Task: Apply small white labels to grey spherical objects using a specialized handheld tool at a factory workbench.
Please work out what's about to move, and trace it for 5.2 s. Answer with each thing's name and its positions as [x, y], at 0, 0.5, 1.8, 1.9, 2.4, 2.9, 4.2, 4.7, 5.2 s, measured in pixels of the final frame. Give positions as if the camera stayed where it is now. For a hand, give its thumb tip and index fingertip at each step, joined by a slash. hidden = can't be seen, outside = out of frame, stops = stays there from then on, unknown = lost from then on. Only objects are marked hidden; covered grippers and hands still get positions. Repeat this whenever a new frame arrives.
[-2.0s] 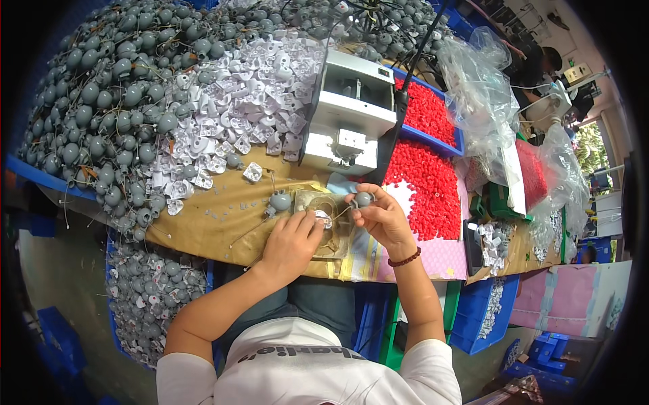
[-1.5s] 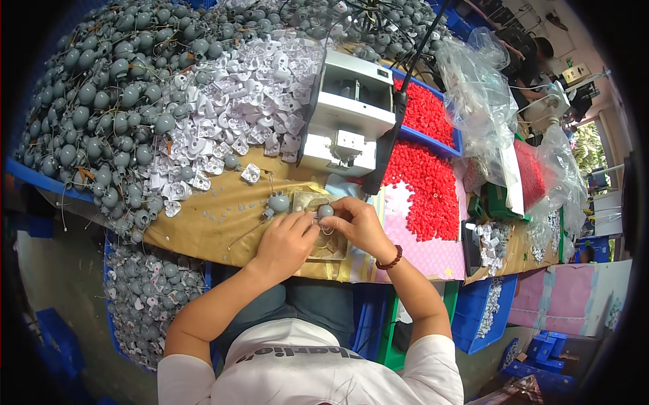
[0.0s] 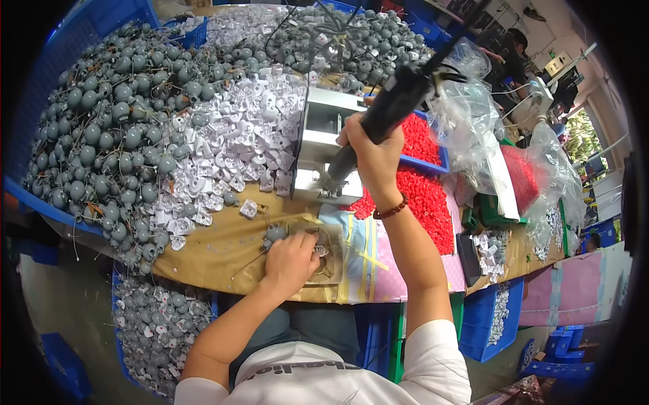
black electric screwdriver: [380, 118] [371, 185] [367, 228] [369, 226] [363, 239] [399, 177] [372, 167] stops
left hand: [315, 256]/[315, 239] [312, 255]/[313, 239] [311, 255]/[312, 239] [312, 255]/[312, 239] [316, 257]/[313, 240] [313, 255]/[312, 237] [155, 344]/[149, 326] [245, 252]/[243, 240] [243, 238]/[240, 222]
right hand: [345, 121]/[362, 100] [329, 206]/[345, 162] [316, 245]/[322, 234] [318, 241]/[325, 229] [312, 257]/[316, 228] [373, 183]/[385, 171] [408, 196]/[404, 193] [394, 206]/[393, 199] [390, 209]/[391, 206]

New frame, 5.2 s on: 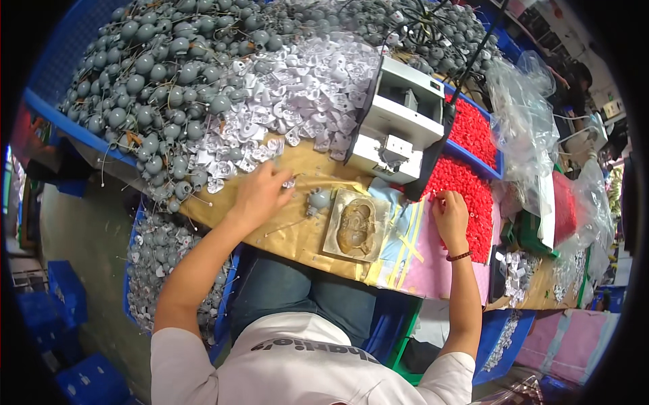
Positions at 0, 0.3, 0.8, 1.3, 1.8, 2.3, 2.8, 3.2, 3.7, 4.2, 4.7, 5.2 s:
grey ball piece with cord: [319, 199] [319, 199] [319, 199] [319, 199] [324, 195] [290, 218] [333, 248] [341, 247] [379, 228] [392, 207] [365, 213] [363, 211]
small white plastic plate: [288, 182] [280, 185] [281, 199] [358, 226] [355, 219] [361, 222] stops
left hand: [286, 194]/[287, 177] [275, 195]/[274, 179] [280, 206]/[278, 188] [348, 237]/[347, 225] [325, 212]/[324, 186] [279, 229]/[294, 198] [338, 259]/[341, 237] [343, 256]/[351, 242] [344, 241]/[358, 222] [345, 240]/[357, 224] [344, 239]/[352, 227] [348, 233]/[354, 221]
right hand: [438, 201]/[440, 199] [444, 204]/[446, 197] [435, 221]/[437, 216] [396, 226]/[401, 221] [356, 233]/[359, 225] [353, 236]/[362, 205] [366, 242]/[363, 232] [365, 239]/[359, 223] [390, 245]/[380, 227] [386, 219]/[390, 200] [364, 223]/[371, 208] [359, 223]/[373, 201]

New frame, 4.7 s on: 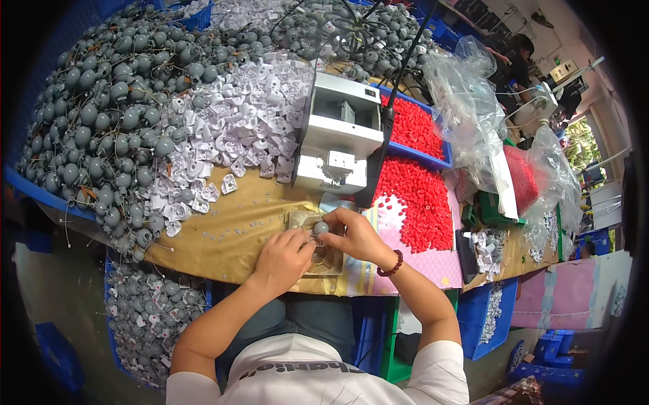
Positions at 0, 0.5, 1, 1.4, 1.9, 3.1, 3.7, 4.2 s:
black electric screwdriver: [377, 157] [377, 157] [377, 158] [432, 137] [375, 138] [374, 222] [382, 159] [378, 162]
left hand: [306, 258]/[311, 245] [308, 253]/[311, 240] [313, 246]/[316, 229] [313, 247]/[316, 230] [314, 246]/[316, 229] [312, 244]/[313, 230] [315, 248]/[317, 232] [323, 247]/[320, 231]
right hand: [322, 239]/[326, 223] [317, 240]/[326, 216] [370, 163]/[387, 143] [381, 143]/[416, 107] [335, 158]/[357, 117] [320, 234]/[338, 196] [359, 203]/[371, 184] [334, 203]/[332, 206]

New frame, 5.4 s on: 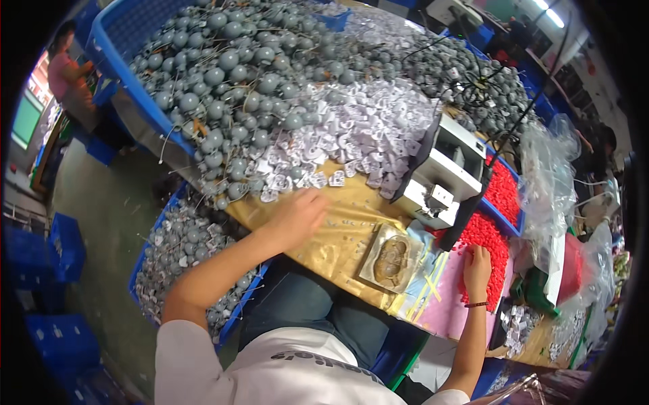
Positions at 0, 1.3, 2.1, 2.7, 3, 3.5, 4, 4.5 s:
grey ball piece with cord: hidden hidden [389, 239] [373, 260] [373, 262] [376, 252] [424, 269] [417, 252]
left hand: [321, 214]/[322, 205] [275, 123]/[300, 116] [398, 261]/[401, 225] [374, 270]/[375, 249] [374, 272]/[376, 250] [373, 265]/[383, 250] [372, 266]/[389, 257] [374, 267]/[387, 259]
right hand: [471, 255]/[472, 251] [391, 261]/[395, 258] [406, 266]/[416, 240] [394, 270]/[393, 260] [391, 273]/[391, 259] [397, 275]/[394, 261] [417, 277]/[416, 261] [413, 262]/[420, 246]

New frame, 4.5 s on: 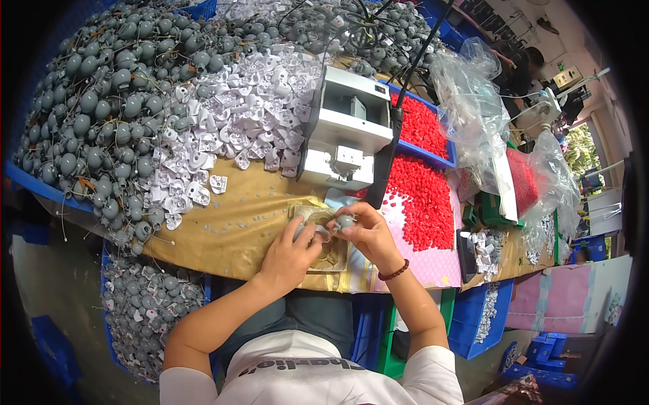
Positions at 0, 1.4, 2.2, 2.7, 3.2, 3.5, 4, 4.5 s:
black electric screwdriver: [385, 157] [446, 155] [387, 179] [376, 218] [359, 230] [406, 178] [386, 160] [386, 160]
grey ball piece with cord: hidden hidden hidden hidden hidden hidden [330, 228] [251, 263]
grey ball piece with cord: [345, 222] hidden hidden hidden hidden [324, 225] [330, 228] [251, 263]
left hand: [306, 253]/[315, 241] [317, 243]/[320, 225] [317, 241]/[318, 225] [319, 243]/[319, 230] [317, 240]/[322, 224] [317, 240]/[317, 221] [326, 243]/[326, 226] [257, 280]/[246, 254]
right hand: [344, 234]/[345, 215] [401, 155]/[446, 120] [337, 202]/[367, 159] [326, 235]/[334, 212] [311, 241]/[318, 233] [363, 190]/[374, 181] [336, 224]/[336, 212] [355, 208]/[349, 194]

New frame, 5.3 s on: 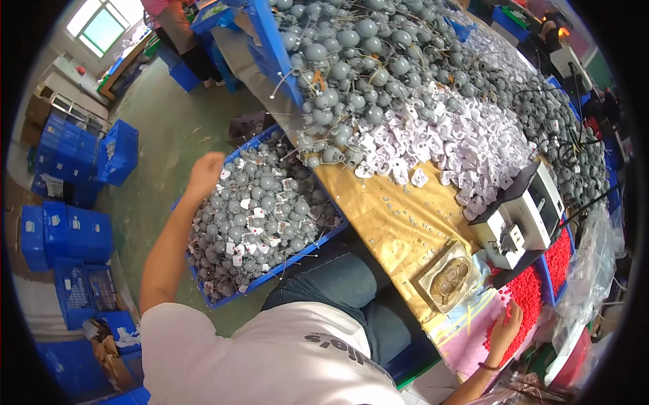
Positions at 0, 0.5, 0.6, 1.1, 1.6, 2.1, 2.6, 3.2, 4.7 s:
grey ball piece with cord: hidden hidden hidden hidden hidden hidden [485, 54] [484, 267] [467, 300]
left hand: [220, 162]/[223, 160] [416, 184]/[419, 176] [418, 198]/[416, 189] [437, 272]/[443, 266] [439, 279]/[454, 272] [479, 158]/[476, 152] [487, 65]/[490, 48] [478, 283]/[516, 269] [430, 281]/[450, 274]
right hand: [506, 312]/[511, 305] [504, 303]/[505, 297] [503, 305]/[504, 299] [503, 300]/[506, 295] [449, 283]/[457, 281] [444, 286]/[451, 280] [450, 290]/[464, 279] [499, 288]/[498, 268] [456, 307]/[468, 300]

